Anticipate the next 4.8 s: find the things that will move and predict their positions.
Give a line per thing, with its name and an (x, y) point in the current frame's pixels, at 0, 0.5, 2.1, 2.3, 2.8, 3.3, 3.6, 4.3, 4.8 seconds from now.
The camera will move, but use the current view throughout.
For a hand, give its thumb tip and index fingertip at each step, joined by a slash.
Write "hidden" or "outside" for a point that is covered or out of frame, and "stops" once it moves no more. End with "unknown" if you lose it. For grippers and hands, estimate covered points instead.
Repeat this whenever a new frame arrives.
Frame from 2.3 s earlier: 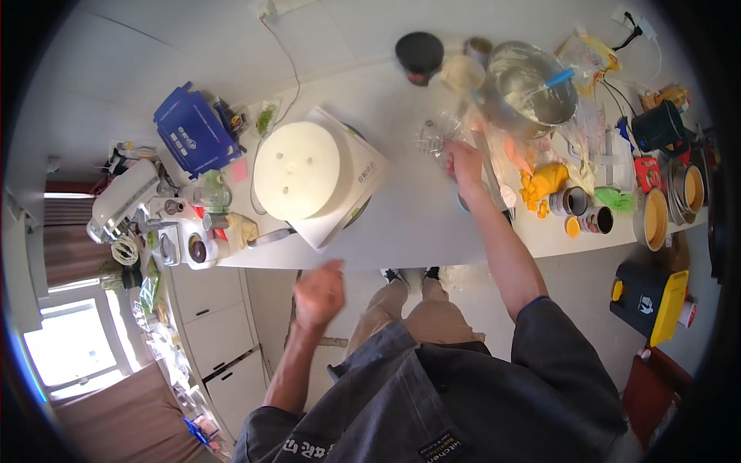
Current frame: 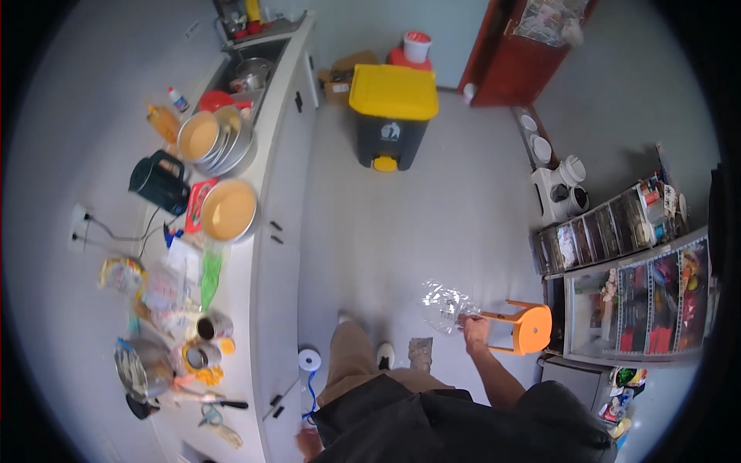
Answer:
clear plastic wrapper: (446, 306) (434, 217) (438, 137) (407, 112) hidden hidden hidden hidden hidden
yellow trash bin lid: (394, 91) (394, 91) (397, 43) (395, 46) (397, 52) stops
left hand: (312, 430)/(310, 430) (306, 229)/(305, 224) (374, 41)/(383, 33) (375, 49)/(384, 40) (389, 107)/(384, 99) (442, 292)/(441, 297) (446, 297)/(448, 300) (422, 418)/(421, 416) outside
right hand: (459, 317)/(459, 320) (448, 220)/(449, 226) (451, 134)/(453, 139) (424, 111)/(428, 117) (454, 149)/(457, 150) (380, 151)/(382, 151) (343, 234)/(345, 235) (230, 453)/(230, 450) outside/(237, 456)

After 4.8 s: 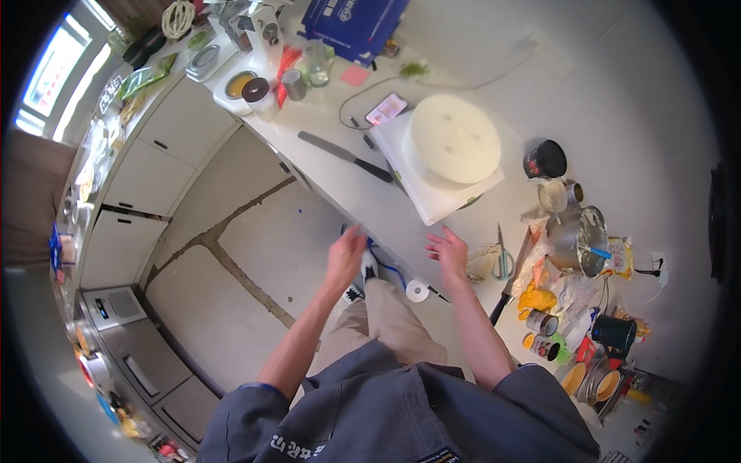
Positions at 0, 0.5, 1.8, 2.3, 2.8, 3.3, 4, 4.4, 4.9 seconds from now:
left hand: (358, 238)/(355, 228) (383, 151)/(382, 144) (246, 359)/(251, 358) (175, 376)/(177, 375) unknown
right hand: (436, 243)/(439, 227) (483, 203)/(480, 200) (313, 209)/(313, 211) (44, 234)/(42, 234) unknown

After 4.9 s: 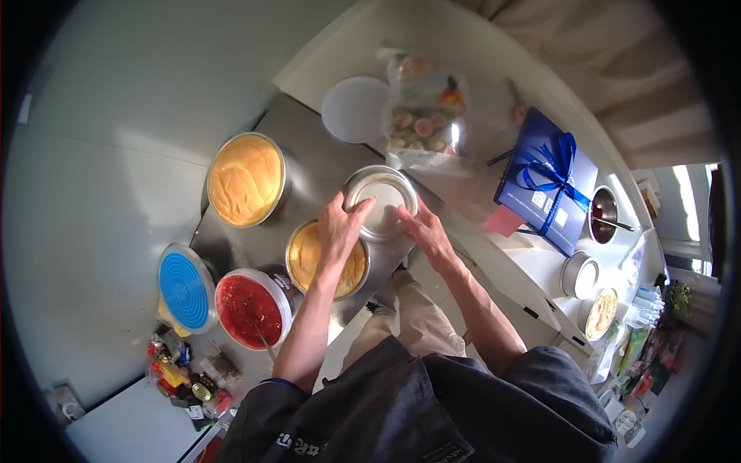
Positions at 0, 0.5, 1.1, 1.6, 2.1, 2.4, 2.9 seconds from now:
small round pan of sponge cake: (380, 203) (383, 210) (404, 250) (430, 234) (424, 229) (393, 214) (411, 279)
small round pan of sponge cake: (341, 190) (341, 190) (341, 190) (356, 192) (346, 187) (318, 205) (421, 349)
left hand: (370, 201)/(351, 193) (369, 218)/(353, 204) (391, 285)/(391, 263) (334, 191)/(319, 191) (318, 188)/(312, 196) (290, 225)/(278, 217) (392, 360)/(398, 317)
right hand: (400, 209)/(408, 192) (409, 213)/(418, 197) (434, 233)/(411, 238) (452, 254)/(446, 218) (443, 248)/(440, 214) (418, 228)/(428, 208) (455, 364)/(448, 331)

